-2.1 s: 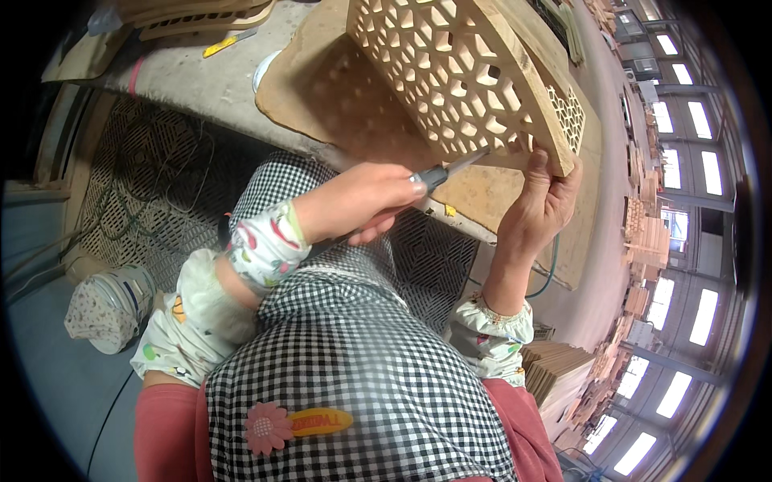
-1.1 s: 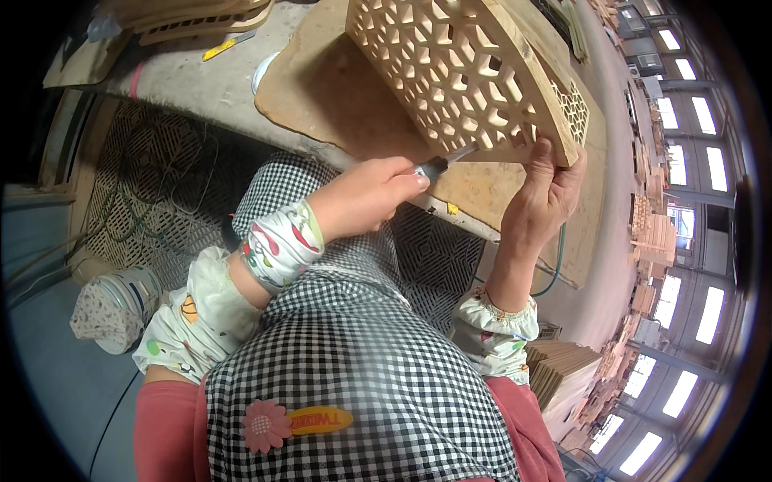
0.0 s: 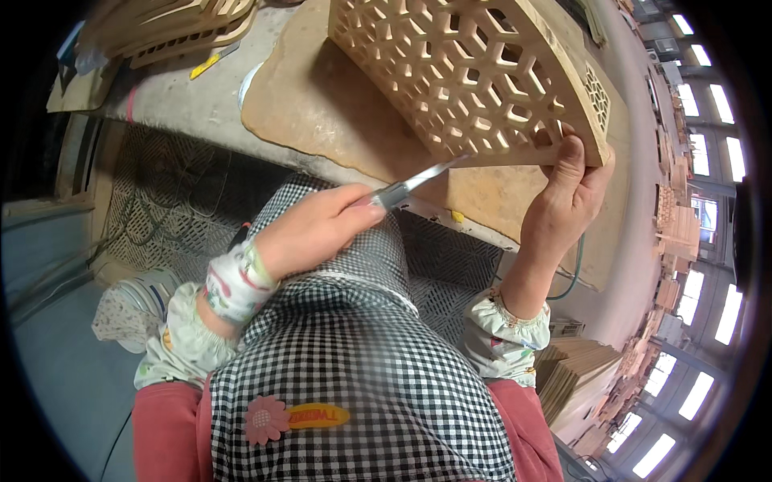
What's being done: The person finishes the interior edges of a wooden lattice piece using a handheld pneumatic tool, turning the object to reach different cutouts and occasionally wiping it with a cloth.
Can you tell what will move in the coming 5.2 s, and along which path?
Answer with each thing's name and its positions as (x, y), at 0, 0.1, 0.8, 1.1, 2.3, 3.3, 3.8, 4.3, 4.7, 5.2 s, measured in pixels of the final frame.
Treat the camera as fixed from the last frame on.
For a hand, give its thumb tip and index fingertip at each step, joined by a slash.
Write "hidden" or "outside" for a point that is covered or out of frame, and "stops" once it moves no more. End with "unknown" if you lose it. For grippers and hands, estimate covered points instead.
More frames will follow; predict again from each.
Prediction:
wooden lattice panel: (464, 70) (466, 68) (463, 48) (432, 66) (364, 63) (355, 60) (360, 61) (367, 56) (417, 66) (406, 87)
red and black pneumatic filing tool: (379, 199) (367, 192) (395, 168) (336, 214) (307, 195) (316, 177) (344, 181) (347, 178) (309, 208) (342, 145)
left hand: (381, 208)/(377, 216) (370, 203)/(370, 200) (399, 177)/(388, 189) (346, 232)/(338, 217) (305, 230)/(301, 177) (312, 215)/(307, 160) (335, 210)/(356, 192) (346, 214)/(347, 173) (304, 241)/(307, 194) (337, 171)/(334, 159)
right hand: (572, 136)/(568, 125) (572, 137)/(569, 124) (537, 139)/(555, 129) (558, 162)/(567, 142) (460, 143)/(534, 153) (442, 127)/(514, 164) (456, 123)/(522, 161) (472, 118)/(532, 161) (496, 96)/(554, 138) (492, 130)/(547, 171)

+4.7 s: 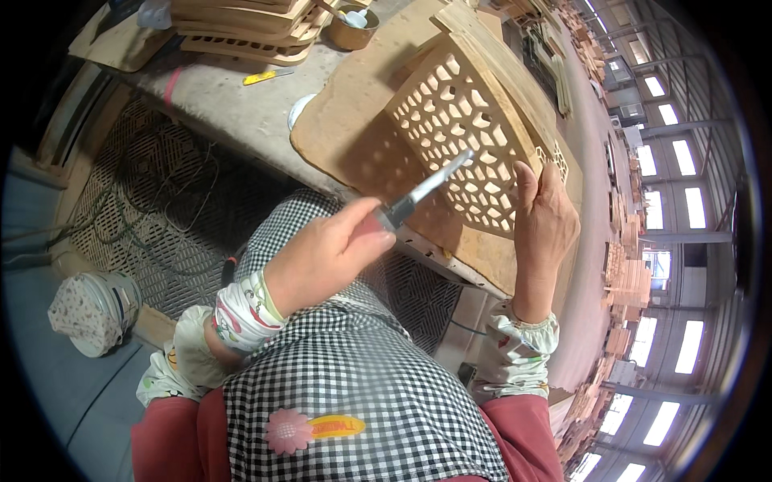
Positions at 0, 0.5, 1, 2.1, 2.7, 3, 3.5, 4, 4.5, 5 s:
wooden lattice panel: (468, 139) (454, 149) (458, 150) (472, 161) stops
red and black pneumatic filing tool: (384, 219) (420, 179) (407, 184) (392, 160) (395, 151) (401, 166) (414, 152) (376, 179) (403, 152) (379, 194)
left hand: (383, 242)/(375, 210) (420, 195)/(406, 188) (408, 206)/(399, 181) (391, 170)/(388, 183) (398, 160)/(393, 176) (398, 154)/(405, 180) (414, 153)/(407, 178) (378, 183)/(379, 200) (404, 159)/(402, 180) (374, 190)/(372, 216)
right hand: (515, 166)/(540, 193) (506, 185)/(533, 213) (509, 192)/(534, 217) (537, 190)/(553, 211) (535, 189)/(553, 211) (537, 188)/(554, 211) (535, 191)/(552, 212) (534, 186)/(554, 212) (529, 192)/(551, 214) (534, 188)/(552, 210)

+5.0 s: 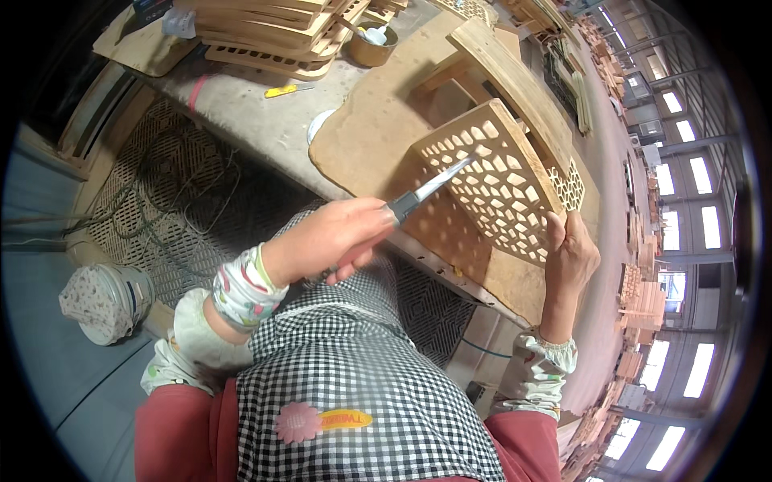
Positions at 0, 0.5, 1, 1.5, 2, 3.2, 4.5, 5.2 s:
wooden lattice panel: (492, 180) (488, 182) (490, 183) (491, 183) (496, 178) (524, 177) (488, 171) (498, 168)
red and black pneumatic filing tool: (392, 213) (431, 177) (434, 174) (415, 185) (341, 205) (315, 223) (341, 211) (389, 174)
left hand: (388, 209)/(385, 234) (429, 176)/(424, 203) (432, 175)/(427, 202) (417, 194)/(417, 194) (347, 244)/(339, 196) (309, 234)/(298, 211) (340, 233)/(328, 203) (392, 194)/(374, 173)
right hand: (548, 211)/(565, 234) (540, 216)/(563, 241) (541, 217)/(563, 240) (542, 216)/(563, 240) (552, 209)/(567, 232) (568, 180)/(577, 181) (559, 190)/(566, 214) (560, 183)/(568, 215)

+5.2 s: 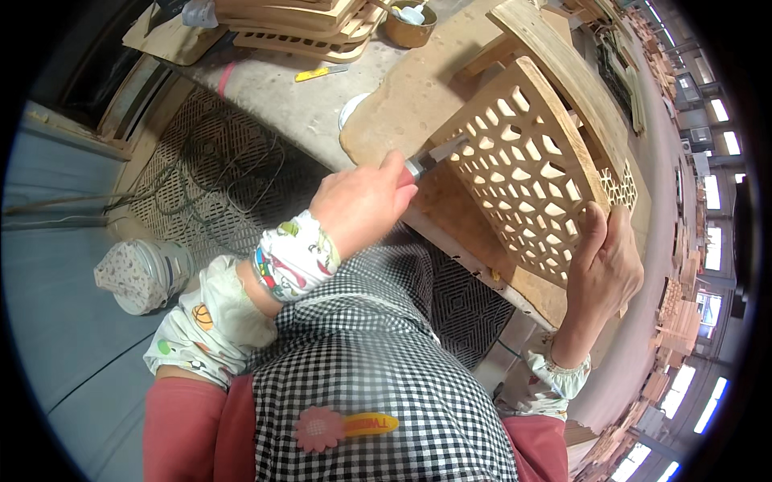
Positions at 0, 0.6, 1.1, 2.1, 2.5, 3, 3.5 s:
red and black pneumatic filing tool: (408, 171) (418, 169) (398, 190) (423, 168) (411, 181) (435, 182) (397, 207)
left hand: (409, 192)/(392, 169) (416, 189)/(396, 171) (397, 214)/(373, 192) (422, 189)/(401, 168) (411, 203)/(389, 182) (433, 191)/(421, 211) (395, 215)/(387, 221)

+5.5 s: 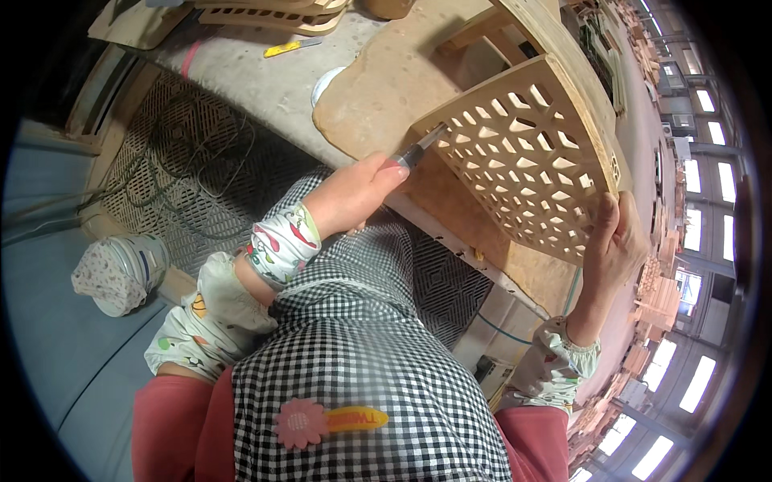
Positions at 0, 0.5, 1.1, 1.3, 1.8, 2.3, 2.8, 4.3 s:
red and black pneumatic filing tool: (399, 164) (400, 179) (375, 178) (382, 169) (395, 173) (368, 184) (381, 196) (390, 227)
left hand: (401, 170)/(392, 178) (397, 172)/(409, 199) (376, 183)/(375, 198) (384, 177)/(377, 185) (394, 167)/(392, 193) (367, 186)/(361, 207) (382, 194)/(374, 216) (376, 237)/(358, 235)
right hand: (609, 190)/(609, 219) (611, 191)/(609, 215) (610, 184)/(609, 208) (610, 186)/(609, 211) (611, 186)/(613, 214) (608, 182)/(612, 211) (602, 183)/(609, 214) (595, 178)/(601, 174)

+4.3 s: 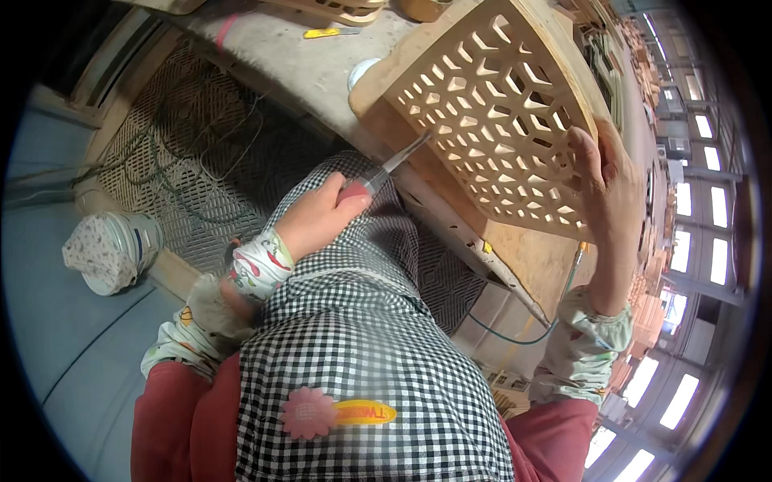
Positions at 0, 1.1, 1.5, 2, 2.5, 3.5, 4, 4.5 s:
wooden lattice panel: (501, 123) (515, 118) (512, 112) (508, 115) (512, 128) (520, 138) (524, 136) (522, 132)
red and black pneumatic filing tool: (365, 189) (375, 143) (379, 145) (386, 165) (404, 155) (394, 171) (410, 166) (386, 193)
left hand: (350, 197)/(334, 197) (373, 158)/(346, 155) (380, 152)/(370, 163) (378, 170)/(367, 183) (397, 166)/(381, 167) (393, 179)/(372, 187) (414, 172)/(396, 194) (387, 185)/(378, 219)
right hand: (572, 133)/(580, 137) (595, 172)/(573, 127) (589, 179)/(566, 138) (578, 189)/(561, 159) (569, 191)/(558, 156) (585, 171)/(578, 139) (580, 172)/(577, 141) (581, 174)/(572, 148)

